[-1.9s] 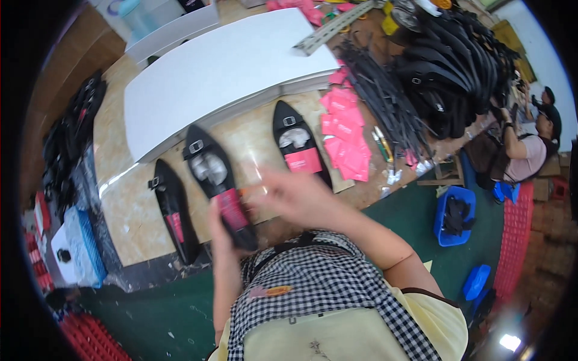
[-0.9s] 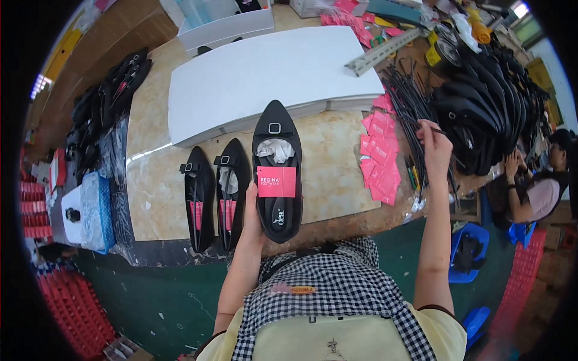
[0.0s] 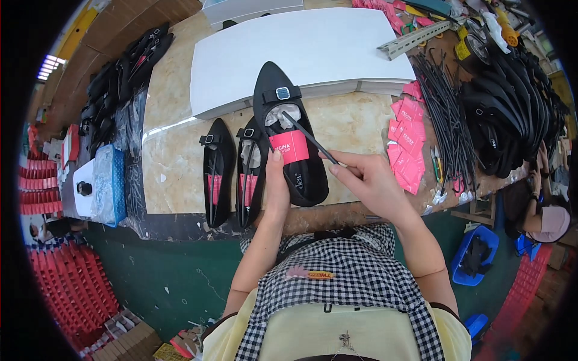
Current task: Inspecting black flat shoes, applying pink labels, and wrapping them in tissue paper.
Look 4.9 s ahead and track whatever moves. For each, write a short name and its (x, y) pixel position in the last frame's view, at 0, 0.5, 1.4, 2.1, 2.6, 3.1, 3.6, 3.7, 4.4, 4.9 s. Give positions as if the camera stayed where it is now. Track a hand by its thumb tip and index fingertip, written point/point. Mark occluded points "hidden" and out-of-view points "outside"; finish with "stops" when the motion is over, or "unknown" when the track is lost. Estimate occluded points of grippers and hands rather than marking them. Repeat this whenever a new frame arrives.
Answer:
black flat shoe with buckle: hidden hidden hidden hidden (352, 113) (270, 176) (277, 161) stops
black flat shoe with buckle: hidden hidden hidden hidden (348, 108) (312, 156) stops
black flat shoe with buckle: hidden hidden hidden hidden (408, 93) (356, 148) (362, 156) stops
black plastic support stick: (313, 141) (297, 132) hidden hidden hidden hidden hidden hidden hidden hidden
left hand: (272, 151)/(290, 143) (276, 168)/(299, 145) (131, 103)/(129, 97) (300, 124)/(313, 102) (312, 155)/(303, 134) (249, 185)/(239, 171) stops
right hand: (334, 172)/(328, 154) (307, 155)/(307, 138) (370, 169)/(362, 156) (516, 110)/(514, 99) (376, 146)/(371, 124) (363, 170)/(357, 161) (399, 98)/(414, 86) (406, 98)/(421, 82) (421, 79)/(422, 81) (423, 165)/(416, 146)

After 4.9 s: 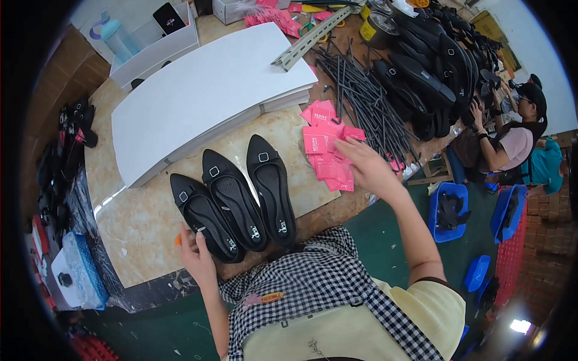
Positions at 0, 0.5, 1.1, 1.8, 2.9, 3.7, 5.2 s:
pink hang tag: hidden hidden hidden hidden (317, 194) (288, 220) (265, 218)
left hand: (196, 235)/(188, 228) (281, 243)/(274, 233) (294, 231)/(275, 193) (251, 210)/(246, 195) (251, 210)/(243, 197) (243, 203)/(241, 210) (255, 203)/(256, 200)
right hand: (352, 162)/(338, 146) (345, 158)/(341, 150) (318, 172)/(313, 163) (263, 182)/(261, 176) (271, 195)/(268, 193) (268, 205)/(263, 198) (261, 200)/(263, 198)

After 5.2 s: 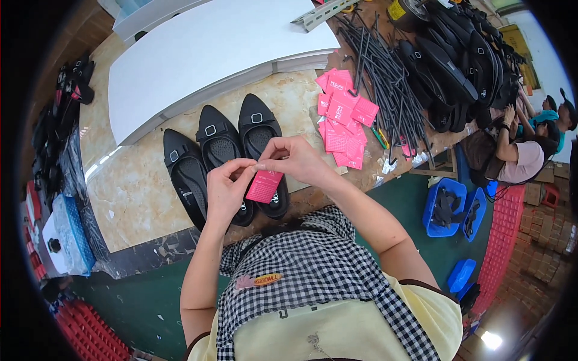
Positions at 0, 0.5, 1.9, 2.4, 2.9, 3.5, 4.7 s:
pink hang tag: (264, 186) (279, 188) stops
pink hang tag: hidden hidden hidden (245, 185) (221, 202) (230, 201) (235, 196)
left hand: (254, 168)/(255, 166) (212, 179)/(211, 170) (211, 180)/(211, 180) (207, 174)/(215, 180) (198, 173)/(208, 180) (217, 181)/(217, 176) (219, 180)/(221, 175)
right hand: (261, 166)/(264, 163) (365, 129)/(361, 121) (223, 185)/(224, 181) (240, 172)/(226, 175) (230, 193)/(220, 184) (230, 181)/(228, 177) (226, 177)/(227, 171)

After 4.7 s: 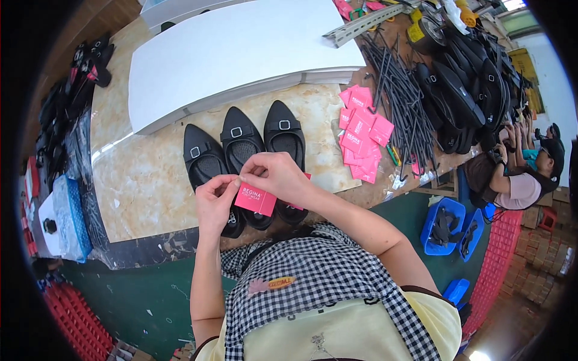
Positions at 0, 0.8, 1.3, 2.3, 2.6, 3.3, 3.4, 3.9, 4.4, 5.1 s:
pink hang tag: (256, 199) (262, 185) stops
pink hang tag: hidden (355, 97) (324, 162) (250, 156) (252, 156) (234, 202) (228, 217) (229, 200) (232, 204) (224, 185)
left hand: (237, 181)/(239, 177) (197, 192)/(198, 186) (210, 202)/(204, 197) (216, 198)/(207, 200) (215, 206)/(209, 205) (212, 199)/(208, 201) (210, 198)/(209, 201) (207, 191)/(208, 185) (208, 192)/(210, 189) (214, 183)/(206, 184)
right hand: (246, 179)/(247, 173) (364, 81)/(364, 77) (294, 121)/(272, 108) (214, 183)/(215, 182) (211, 170)/(210, 169) (219, 183)/(217, 179) (217, 196)/(220, 192) (215, 187)/(214, 184) (212, 188)/(216, 185) (309, 141)/(313, 120)

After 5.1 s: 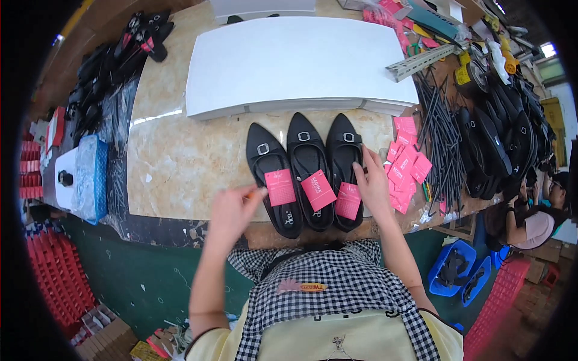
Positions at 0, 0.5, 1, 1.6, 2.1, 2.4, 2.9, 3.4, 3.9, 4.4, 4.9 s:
white tissue paper sheet: (298, 65) (313, 74) (333, 204) (337, 150) stops
white tissue paper sheet: hidden hidden (315, 64) (315, 64) (315, 64) (315, 64) (363, 190) (323, 138) (295, 156) (296, 147) (296, 147)
white tissue paper sheet: hidden hidden hidden hidden hidden hidden (300, 65) (300, 65) (300, 65) (296, 67) (336, 200)
left hand: (260, 183)/(250, 182) (335, 121)/(329, 111) (327, 150)/(325, 128) (363, 223)/(348, 193) (294, 68)/(294, 51) (313, 76)/(313, 58) (365, 213)/(364, 204) (325, 195)/(313, 175) (337, 223)/(324, 200) (304, 67)/(297, 48) (318, 196)/(316, 182)
right hand: (356, 163)/(363, 144) (382, 180)/(389, 156) (339, 201)/(350, 153) (334, 156)/(335, 133) (368, 174)/(377, 144) (377, 170)/(398, 138) (367, 172)/(345, 163) (325, 144)/(322, 129) (301, 153)/(302, 123) (347, 178)/(348, 150) (337, 174)/(330, 157)

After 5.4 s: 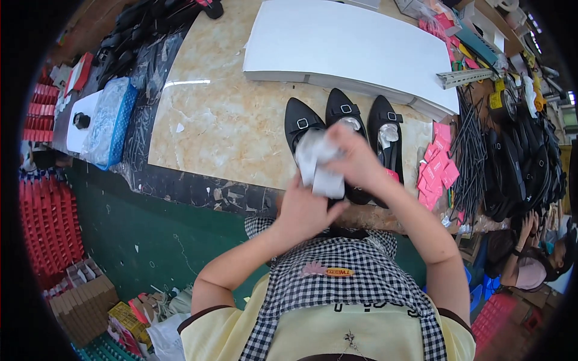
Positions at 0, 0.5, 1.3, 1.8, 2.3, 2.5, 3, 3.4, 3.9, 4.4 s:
black flat shoe with buckle: (303, 135) (303, 135) (342, 123) (334, 114) (328, 123) (308, 121) (261, 130) (254, 136) stops
black flat shoe with buckle: (344, 120) (344, 120) (344, 120) (344, 120) (344, 120) (344, 120) (344, 120) (337, 149) (337, 118) (337, 128)
black plastic support stick: hidden hidden (458, 201) (365, 133) (353, 119) (314, 115) (280, 127) (248, 139) (248, 139) hidden
black plastic support stick: hidden hidden hidden hidden hidden hidden (454, 207) (462, 206) (371, 129) (356, 125)
pink hang tag: (366, 158) (366, 158) (366, 158) (366, 158) (366, 158) (366, 158) (366, 158) (329, 178) (337, 155) (343, 157)
pink hang tag: (327, 157) (327, 157) (340, 154) (335, 145) (334, 153) (314, 144) (277, 148) (244, 153) stops
white tissue paper sheet: (349, 124) (349, 124) (349, 124) (349, 124) (349, 124) (349, 124) (349, 124) (328, 132) (335, 97) (329, 101)
white tissue paper sheet: (319, 162) (306, 142) (340, 104) (332, 97) (325, 100) (303, 98) (286, 106) (271, 112) (255, 121) hidden
left hand: (343, 201)/(328, 174) (347, 214)/(332, 194) (301, 127)/(337, 137) (289, 127)/(327, 127) (294, 148)/(321, 135) (283, 146)/(301, 132) (255, 140)/(238, 120) (309, 152)/(329, 155) (307, 132)/(326, 129) (298, 151)/(324, 144)
right hand: (328, 151)/(320, 140) (307, 137)/(312, 111) (462, 186)/(464, 189) (383, 178)/(378, 153) (358, 140)/(361, 123) (332, 140)/(341, 122) (458, 194)/(464, 195) (461, 201)/(460, 200) (389, 174)/(380, 155) (355, 153)/(361, 133)

